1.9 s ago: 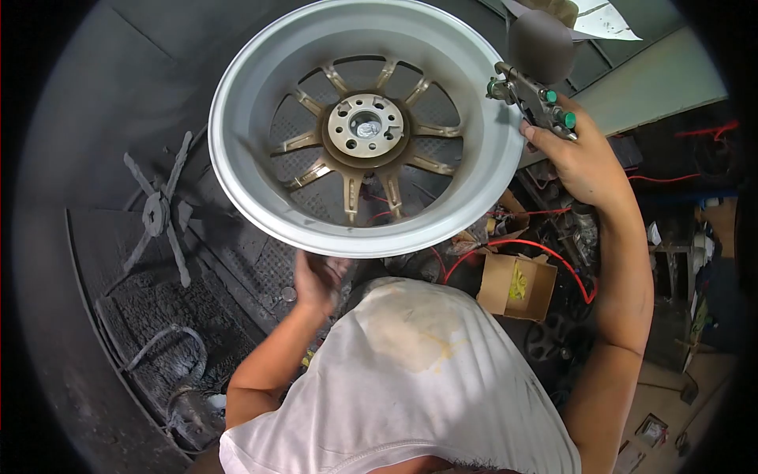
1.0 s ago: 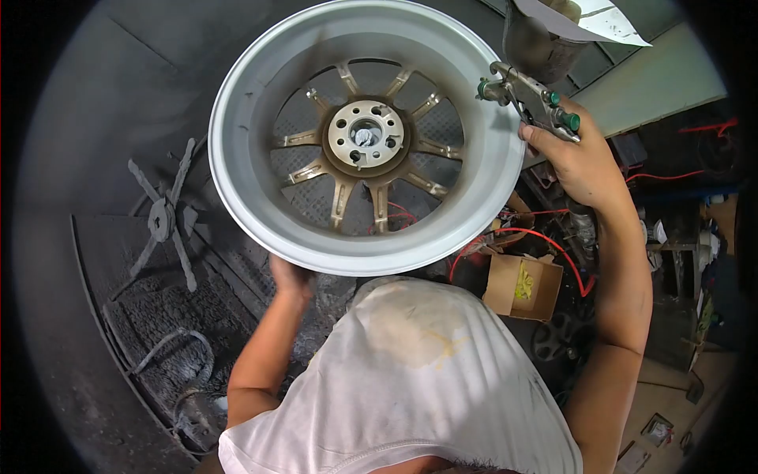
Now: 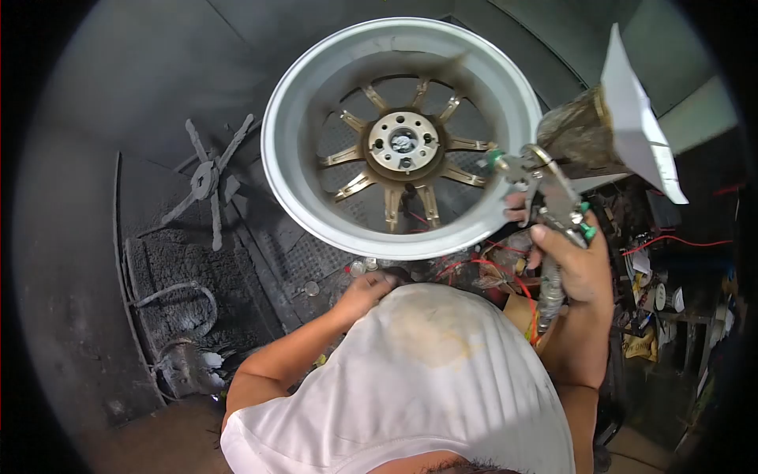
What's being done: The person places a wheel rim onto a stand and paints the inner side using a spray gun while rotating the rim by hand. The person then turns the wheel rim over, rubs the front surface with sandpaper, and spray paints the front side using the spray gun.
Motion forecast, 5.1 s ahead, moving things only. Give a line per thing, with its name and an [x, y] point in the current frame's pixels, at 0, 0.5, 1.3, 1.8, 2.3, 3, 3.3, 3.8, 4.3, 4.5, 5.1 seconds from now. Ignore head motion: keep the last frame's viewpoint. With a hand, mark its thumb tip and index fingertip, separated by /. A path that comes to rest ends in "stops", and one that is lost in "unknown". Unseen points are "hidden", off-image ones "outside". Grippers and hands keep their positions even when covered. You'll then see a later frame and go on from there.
spray gun with paper-covered cup: [552, 184] [578, 267] [550, 200] [490, 203] [498, 212] [531, 189] [535, 174] [506, 185] [504, 199] [538, 171] [509, 179]
red air hose: [503, 270] [561, 352] [535, 301] [451, 259] [461, 266] [484, 260] [488, 255] [477, 243] [473, 245] [496, 246] [475, 243]
left hand: [383, 272]/[390, 278] [577, 316]/[594, 302] [422, 304]/[432, 299] [300, 195]/[315, 192] [303, 194]/[315, 192] [353, 243]/[359, 249] [330, 223]/[341, 223] [323, 217]/[335, 215] [316, 212]/[328, 212] [329, 223]/[340, 222] [372, 261]/[379, 255]
right hand: [532, 226]/[529, 180] [554, 312]/[554, 271] [535, 233]/[529, 195] [471, 235]/[471, 204] [487, 250]/[480, 214] [518, 220]/[520, 181] [511, 208]/[513, 174] [495, 217]/[494, 183] [500, 238]/[494, 202] [517, 206]/[520, 169] [497, 216]/[495, 184]

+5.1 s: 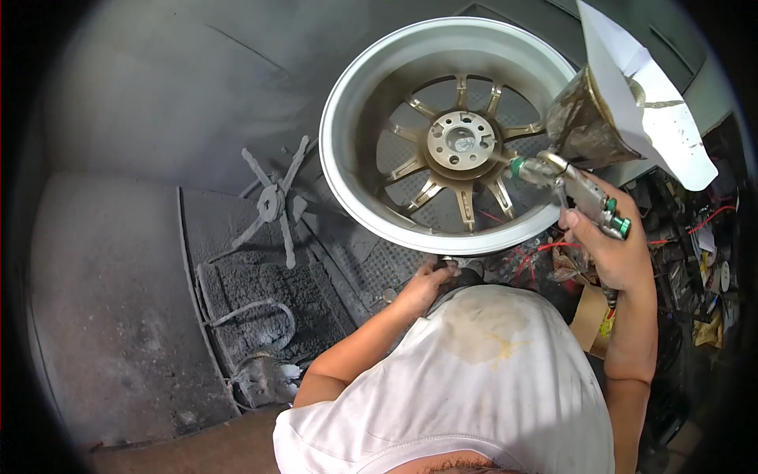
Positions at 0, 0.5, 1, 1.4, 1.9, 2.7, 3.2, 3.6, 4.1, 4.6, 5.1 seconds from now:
spray gun with paper-covered cup: [571, 178] [569, 198] [580, 173] [583, 165] [577, 183] [573, 177] [588, 168] [585, 186] [578, 190] [574, 204] [593, 141]
red air hose: [545, 246] [542, 246] [542, 236] [557, 243] [556, 245] [547, 235] [559, 243] [552, 237] [554, 241] [569, 240] [584, 239]
left hand: [448, 268]/[454, 261] [413, 235]/[418, 233] [451, 275]/[457, 261] [408, 241]/[414, 235] [437, 268]/[443, 253] [411, 233]/[414, 228] [416, 236]/[426, 234] [444, 263]/[448, 253] [395, 226]/[401, 223] [409, 233]/[413, 228] [445, 270]/[450, 258]
right hand: [564, 219]/[559, 184] [565, 235]/[558, 194] [574, 207]/[570, 173] [573, 205]/[568, 170] [576, 218]/[570, 182] [569, 218]/[560, 184] [579, 202]/[577, 165] [578, 221]/[571, 180] [573, 230]/[563, 182] [573, 240]/[561, 189] [586, 182]/[576, 150]

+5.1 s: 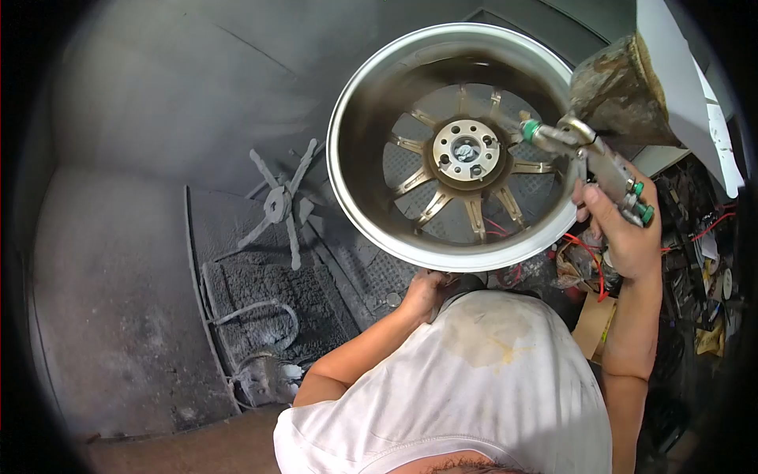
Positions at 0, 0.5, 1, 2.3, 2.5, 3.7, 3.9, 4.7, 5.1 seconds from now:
spray gun with paper-covered cup: [592, 150] [571, 190] [587, 182] [583, 184] [571, 191] [567, 184] [572, 155] [571, 171] [587, 155]
red air hose: [583, 245] [560, 251] [565, 244] [561, 237] [556, 248] [557, 238] [562, 231] [554, 240] [569, 240]
left hand: [448, 275]/[453, 262] [398, 230]/[403, 225] [420, 244]/[430, 241] [434, 252]/[442, 244] [450, 271]/[459, 256] [432, 248]/[440, 243] [451, 272]/[458, 255] [394, 222]/[400, 216] [400, 224]/[408, 220]
right hand: [585, 190]/[576, 158] [567, 228]/[559, 184] [580, 224]/[574, 186] [577, 221]/[569, 183] [566, 233]/[555, 191] [567, 217]/[554, 180] [566, 193]/[556, 155] [566, 215]/[556, 176] [581, 196]/[577, 157]

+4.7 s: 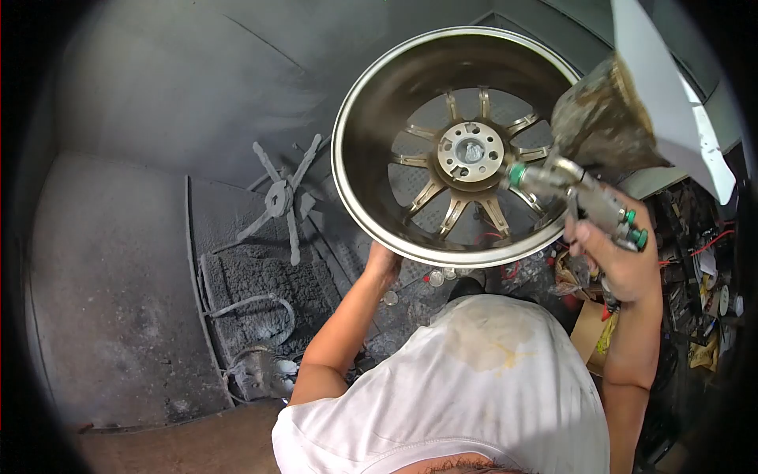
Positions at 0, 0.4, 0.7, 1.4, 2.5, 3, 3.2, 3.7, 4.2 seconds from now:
alloy wheel rim: [467, 148] [465, 151] [448, 148] [442, 155] [468, 186] [441, 171] [439, 164] [455, 151] [467, 147]
spray gun with paper-covered cup: [583, 187] [597, 172] [580, 170] outside [684, 318] [519, 151] [486, 55] [465, 138] [676, 136]
red air hose: [561, 255] [580, 251] [592, 254] [642, 261] [642, 278] [599, 231] [610, 237] [612, 242] [628, 286]
left hand: [398, 223]/[404, 218] [404, 225]/[412, 222] [423, 245]/[429, 238] [409, 240]/[415, 233] [521, 310]/[524, 303] [453, 278]/[454, 259] [444, 278]/[447, 260] [409, 243]/[411, 234] [418, 265]/[421, 264]
right hand: [575, 231]/[566, 191] [591, 212]/[588, 172] [579, 222]/[573, 176] [539, 8]/[554, 2] [678, 366]/[701, 287] [566, 222]/[573, 143] [546, 133]/[550, 92] [504, 197]/[517, 143] [672, 192]/[673, 169]

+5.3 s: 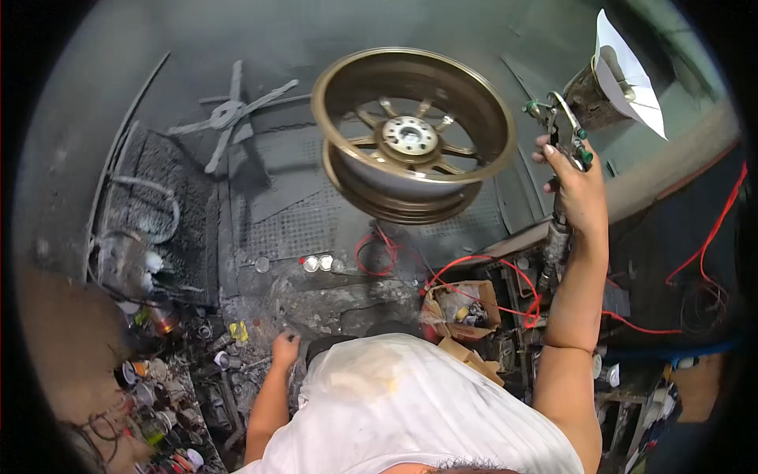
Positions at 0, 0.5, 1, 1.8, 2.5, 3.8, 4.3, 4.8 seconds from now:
alloy wheel rim: [411, 135] [411, 135] [411, 135] [411, 135] [411, 135] hidden [401, 105] [415, 169]
spray gun with paper-covered cup: [568, 122] [196, 188] [123, 232] [103, 232] stops
red air hose: [480, 258] [310, 327] [227, 372] [208, 356] stops
left hand: [299, 336]/[295, 334] [239, 427]/[242, 431] [274, 423]/[280, 424] [223, 404]/[229, 404] [408, 44]/[384, 43] unknown
right hand: [546, 146]/[545, 139] [175, 222]/[190, 199] [99, 249]/[116, 245] [253, 353]/[258, 345] [310, 177]/[278, 188] unknown

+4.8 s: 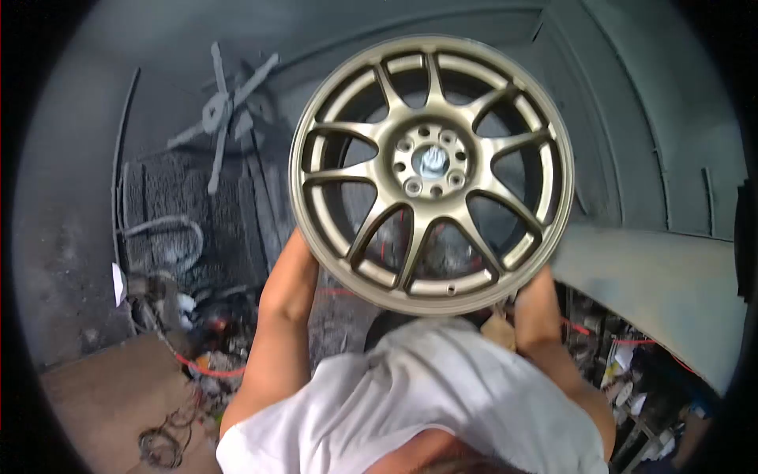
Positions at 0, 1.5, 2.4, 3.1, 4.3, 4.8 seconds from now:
spray gun with paper-covered cup: [137, 299] [142, 308] [238, 310] [529, 373] [438, 333] [448, 341]
red air hose: [213, 372] [193, 390] [287, 430] outside [357, 377] [371, 385]
left hand: [312, 171]/[322, 169] [163, 338]/[158, 343] [246, 363]/[237, 357] [406, 440]/[419, 412] [415, 179]/[444, 139] [465, 161]/[515, 112]
right hand: [542, 214]/[532, 212] [361, 297]/[365, 299] [302, 379]/[309, 354] [488, 397]/[513, 370] [407, 345]/[435, 305] [416, 350]/[441, 315]

